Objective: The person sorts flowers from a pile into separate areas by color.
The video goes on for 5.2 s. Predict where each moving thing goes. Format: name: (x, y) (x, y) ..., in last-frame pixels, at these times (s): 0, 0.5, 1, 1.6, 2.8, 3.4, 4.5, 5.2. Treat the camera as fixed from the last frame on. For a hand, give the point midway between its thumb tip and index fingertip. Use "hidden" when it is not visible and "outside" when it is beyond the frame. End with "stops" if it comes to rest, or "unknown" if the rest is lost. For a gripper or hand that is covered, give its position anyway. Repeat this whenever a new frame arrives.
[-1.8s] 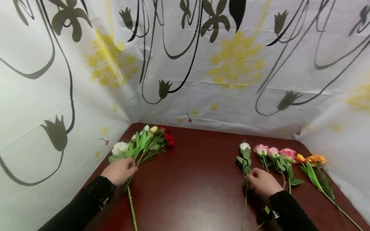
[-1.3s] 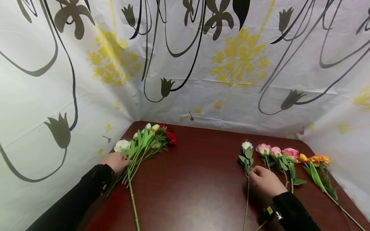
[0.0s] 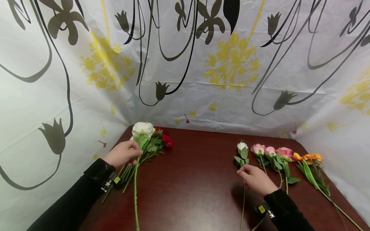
large white peony: (142, 137) (169, 130) (179, 129) (191, 132) (234, 151) (230, 150) stops
white tulip: (127, 153) (127, 153) (127, 153) (127, 153) (127, 153) (127, 153) (121, 152) (156, 150)
left hand: (142, 153) (171, 147) (186, 145) (190, 151) (135, 163) (123, 165) (119, 163) (155, 163)
right hand: (241, 176) (209, 176) (193, 188) (208, 190) (247, 200) (251, 183) (253, 181) (230, 179)

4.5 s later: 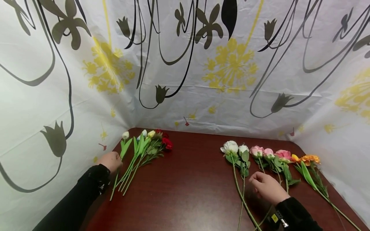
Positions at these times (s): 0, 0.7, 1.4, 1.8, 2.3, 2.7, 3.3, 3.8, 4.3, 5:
white tulip: (122, 154) (157, 152) (201, 167) (209, 168) (236, 166) (242, 165) stops
left hand: (120, 166) (155, 165) (197, 184) (208, 189) (191, 184) (171, 176) (157, 172) (140, 163) (132, 163) (130, 162)
right hand: (252, 182) (230, 180) (204, 181) (210, 180) (239, 175) (247, 175) (249, 175) (247, 176) (245, 177) (244, 178)

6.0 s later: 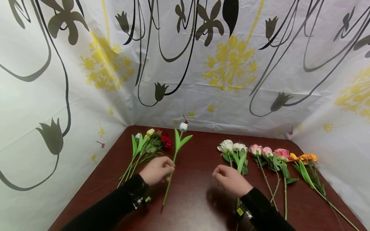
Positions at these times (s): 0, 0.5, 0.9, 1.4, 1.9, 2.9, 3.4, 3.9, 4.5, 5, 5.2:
pale blue tulip: (176, 150) (199, 163) (204, 169) (211, 172) (208, 171) (207, 168) stops
pale yellow tulip: (141, 148) (141, 148) (141, 148) (141, 148) (141, 148) (141, 148) (141, 148) (140, 147) (141, 146) (180, 156) (187, 162)
left hand: (175, 170) (198, 185) (203, 190) (190, 183) (173, 178) (135, 164) (128, 170) (126, 170) (139, 165) (175, 184) (183, 190)
right hand: (216, 176) (200, 178) (206, 181) (214, 185) (215, 182) (232, 176) (229, 177) (228, 178) (216, 174) (186, 173) (186, 176)

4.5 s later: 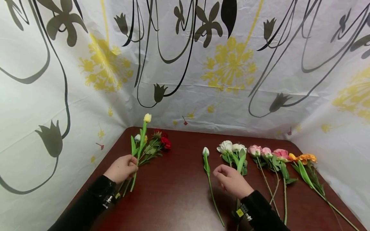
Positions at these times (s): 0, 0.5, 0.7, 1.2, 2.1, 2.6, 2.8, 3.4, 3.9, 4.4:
pale yellow tulip: (140, 147) (180, 157) (186, 163) (190, 171) stops
left hand: (139, 167) (175, 185) (183, 192) (183, 195) (168, 185) (141, 171) (132, 170) (125, 177) (124, 173) (139, 167)
right hand: (216, 175) (185, 174) (186, 177) (193, 186) (195, 183) (214, 175) (217, 175) (215, 177) (215, 179) (209, 179)

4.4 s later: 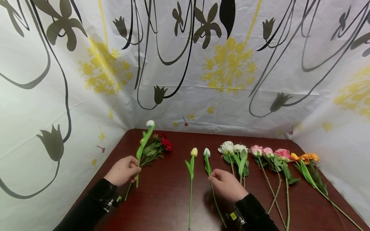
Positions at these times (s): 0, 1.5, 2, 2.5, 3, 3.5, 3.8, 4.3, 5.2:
pale blue tulip: (140, 151) (217, 168) (217, 173) stops
yellow tulip: (142, 142) (142, 142) (142, 142) (142, 142) (142, 142) (142, 142) (126, 156) (142, 147) (180, 166)
left hand: (140, 169) (197, 196) (172, 185) (148, 177) (132, 181) (129, 185) (124, 184) (147, 181) (190, 208)
right hand: (211, 180) (219, 181) (224, 185) (227, 182) (231, 180) (229, 182) (230, 182) (218, 182) (197, 188)

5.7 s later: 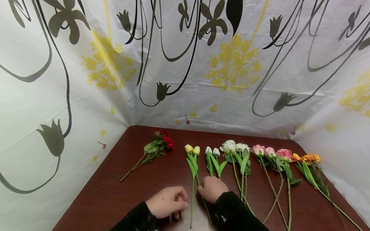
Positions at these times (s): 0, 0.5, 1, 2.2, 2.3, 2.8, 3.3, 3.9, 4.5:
red carnation: (156, 153) (156, 153) (156, 153) (152, 151) (152, 151) (167, 152) (173, 160) (172, 167) (173, 170)
left hand: (189, 205) (184, 200) (153, 175) (126, 172) (128, 171) (161, 184) (175, 199) (171, 197) (155, 176)
right hand: (204, 190) (206, 186) (232, 181) (229, 181) (226, 181) (183, 169) (176, 174) (177, 178) (189, 170)

